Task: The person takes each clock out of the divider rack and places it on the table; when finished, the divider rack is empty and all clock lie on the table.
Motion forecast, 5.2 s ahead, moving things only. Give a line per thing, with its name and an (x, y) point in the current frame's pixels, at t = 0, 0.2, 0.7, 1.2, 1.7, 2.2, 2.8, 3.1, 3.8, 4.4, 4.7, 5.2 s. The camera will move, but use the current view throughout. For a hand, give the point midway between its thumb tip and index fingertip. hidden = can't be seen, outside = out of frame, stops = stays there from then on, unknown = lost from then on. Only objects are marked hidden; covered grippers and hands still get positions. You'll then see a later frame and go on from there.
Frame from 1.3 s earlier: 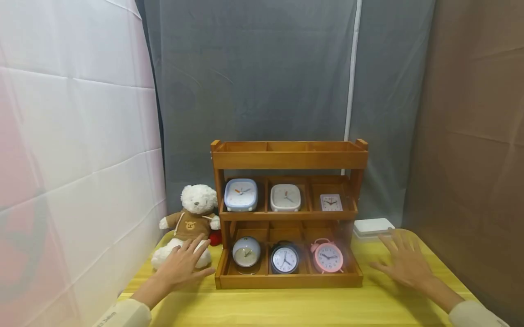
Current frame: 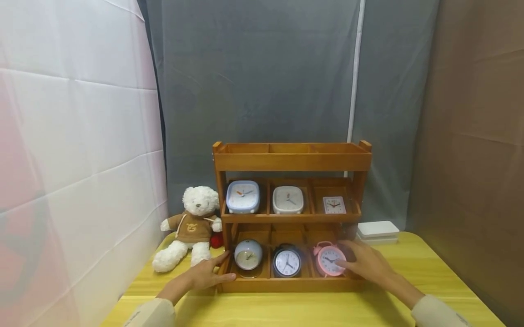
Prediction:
pink twin-bell alarm clock: (331, 260) (330, 260) (329, 262) (329, 263) (334, 254) (355, 262) (377, 256) (375, 253) (366, 247) stops
right hand: (324, 251) (318, 254) (316, 258) (317, 251) (324, 243) (343, 248) (368, 246) (367, 245) (359, 240) (357, 240) (339, 246) (305, 246)

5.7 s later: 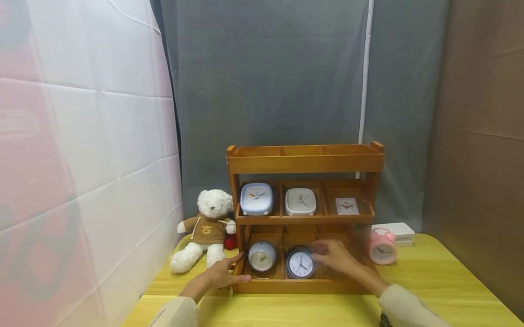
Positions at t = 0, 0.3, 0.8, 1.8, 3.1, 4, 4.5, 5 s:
black twin-bell alarm clock: (300, 263) (301, 263) (300, 264) (314, 252) (386, 258) (415, 268) (419, 260) (412, 250)
right hand: (299, 249) (290, 255) (287, 257) (307, 242) (374, 247) (405, 261) (411, 254) (404, 245)

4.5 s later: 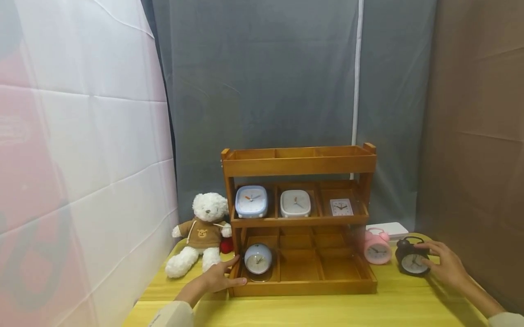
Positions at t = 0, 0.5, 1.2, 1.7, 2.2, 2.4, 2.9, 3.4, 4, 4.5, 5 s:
black twin-bell alarm clock: (413, 259) (406, 249) stops
right hand: (405, 253) (398, 244) (393, 243) (373, 243) (347, 245) (336, 246) (300, 246) (263, 246) (241, 253) (242, 259) (246, 247)

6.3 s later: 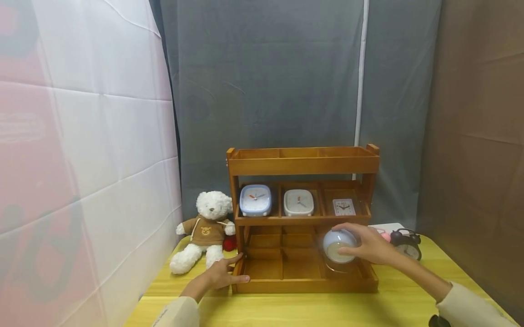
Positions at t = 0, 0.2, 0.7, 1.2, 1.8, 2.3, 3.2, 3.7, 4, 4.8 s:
round blue-grey clock: (339, 246) (353, 246) (381, 241) (389, 253) (386, 261) stops
right hand: (322, 240) (337, 240) (364, 236) (372, 246) (370, 254) (370, 253) (372, 253) (374, 246) (370, 219) (332, 201)

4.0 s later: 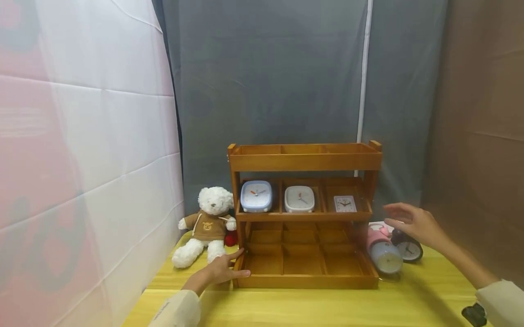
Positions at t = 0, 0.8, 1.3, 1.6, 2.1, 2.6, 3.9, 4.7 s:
small square lilac clock: (345, 203) (345, 203) (345, 204) (346, 204) (349, 197) (370, 197) (423, 257) (412, 262)
right hand: (371, 216) (333, 198) (330, 202) (330, 201) (335, 192) (358, 191) (410, 252) (397, 256)

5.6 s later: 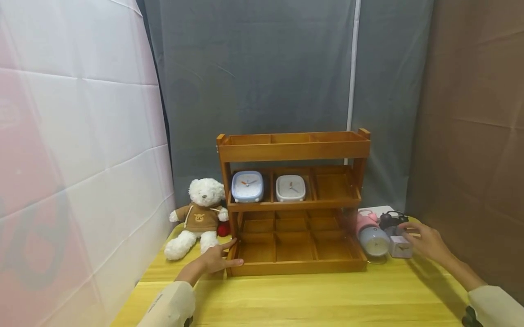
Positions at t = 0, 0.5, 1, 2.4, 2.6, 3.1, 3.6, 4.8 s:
white rounded-square clock: (291, 188) (291, 188) (291, 188) (289, 187) (290, 187) (294, 186) (313, 187) (385, 238)
right hand: (388, 231) (368, 211) (335, 193) (280, 183) (279, 183) (285, 178) (305, 180) (376, 228)

